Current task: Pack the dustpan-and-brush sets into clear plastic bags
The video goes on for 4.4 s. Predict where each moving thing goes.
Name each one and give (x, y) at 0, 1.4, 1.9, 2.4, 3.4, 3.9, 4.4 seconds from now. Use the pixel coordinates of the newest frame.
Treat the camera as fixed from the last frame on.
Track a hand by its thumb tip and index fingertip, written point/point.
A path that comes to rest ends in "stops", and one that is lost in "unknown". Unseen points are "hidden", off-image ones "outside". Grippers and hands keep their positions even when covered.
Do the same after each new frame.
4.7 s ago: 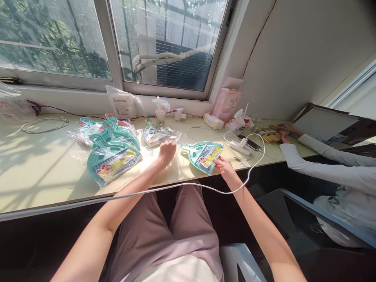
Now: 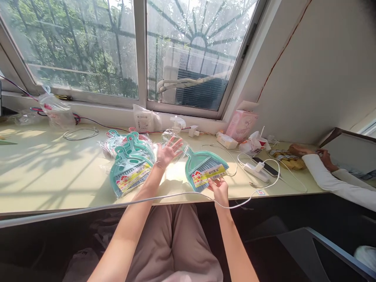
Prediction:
teal plastic dustpan: hidden (172, 158) (189, 147) (192, 149) (194, 149) (194, 150) (197, 153)
small teal hand brush: hidden (174, 158) (189, 149) (193, 151) (194, 151) (195, 152) (197, 154)
yellow printed label card: hidden (178, 168) (192, 157) (196, 155) (197, 158) stops
clear plastic bag: (171, 144) hidden (187, 143) (193, 144) (195, 144) (195, 147) (198, 150)

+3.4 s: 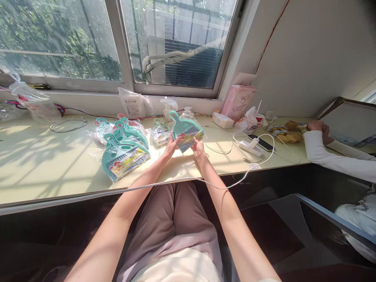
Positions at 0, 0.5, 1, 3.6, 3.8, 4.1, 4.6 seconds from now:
teal plastic dustpan: (186, 130) (187, 132) (189, 134) (191, 141) (191, 137) (192, 137) (197, 136)
small teal hand brush: (186, 132) (187, 133) (190, 135) (191, 142) (192, 138) (193, 138) (198, 137)
yellow printed label card: (190, 139) (191, 142) (192, 141) (191, 147) (193, 145) (194, 144) (197, 143)
clear plastic bag: (186, 125) (187, 128) (190, 131) (191, 139) (192, 136) (192, 136) (197, 134)
right hand: (192, 136)/(194, 136) (192, 137)/(195, 137) (195, 135)/(195, 137) (203, 139)/(204, 142) (206, 137)/(204, 137) (205, 139)/(205, 134) (208, 140)/(208, 139)

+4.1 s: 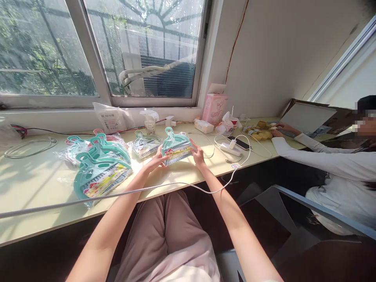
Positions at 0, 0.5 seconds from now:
left hand: (172, 158)/(166, 146) (179, 163)/(175, 153)

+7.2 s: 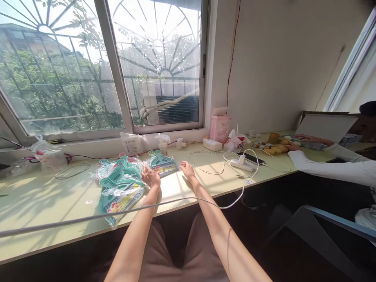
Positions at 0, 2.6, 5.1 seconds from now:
teal plastic dustpan: (162, 163) (172, 165) (171, 163)
small teal hand brush: (163, 164) (174, 165) (177, 170)
yellow printed label card: (166, 168) (181, 168) hidden
clear plastic bag: (162, 161) (151, 164) (141, 163)
left hand: (157, 171)/(149, 163) (155, 160)/(157, 157) (168, 162)/(170, 167)
right hand: (181, 166)/(181, 164) (182, 164)/(184, 162) (171, 163)/(172, 160)

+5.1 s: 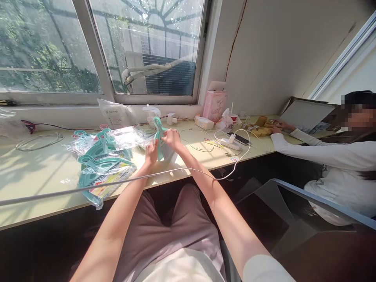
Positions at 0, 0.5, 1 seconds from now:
teal plastic dustpan: (160, 139) (162, 140) (176, 155)
small teal hand brush: (166, 147) (195, 145) (199, 150)
right hand: (160, 139)/(161, 137) (192, 138)/(190, 134) (199, 145)/(201, 143)

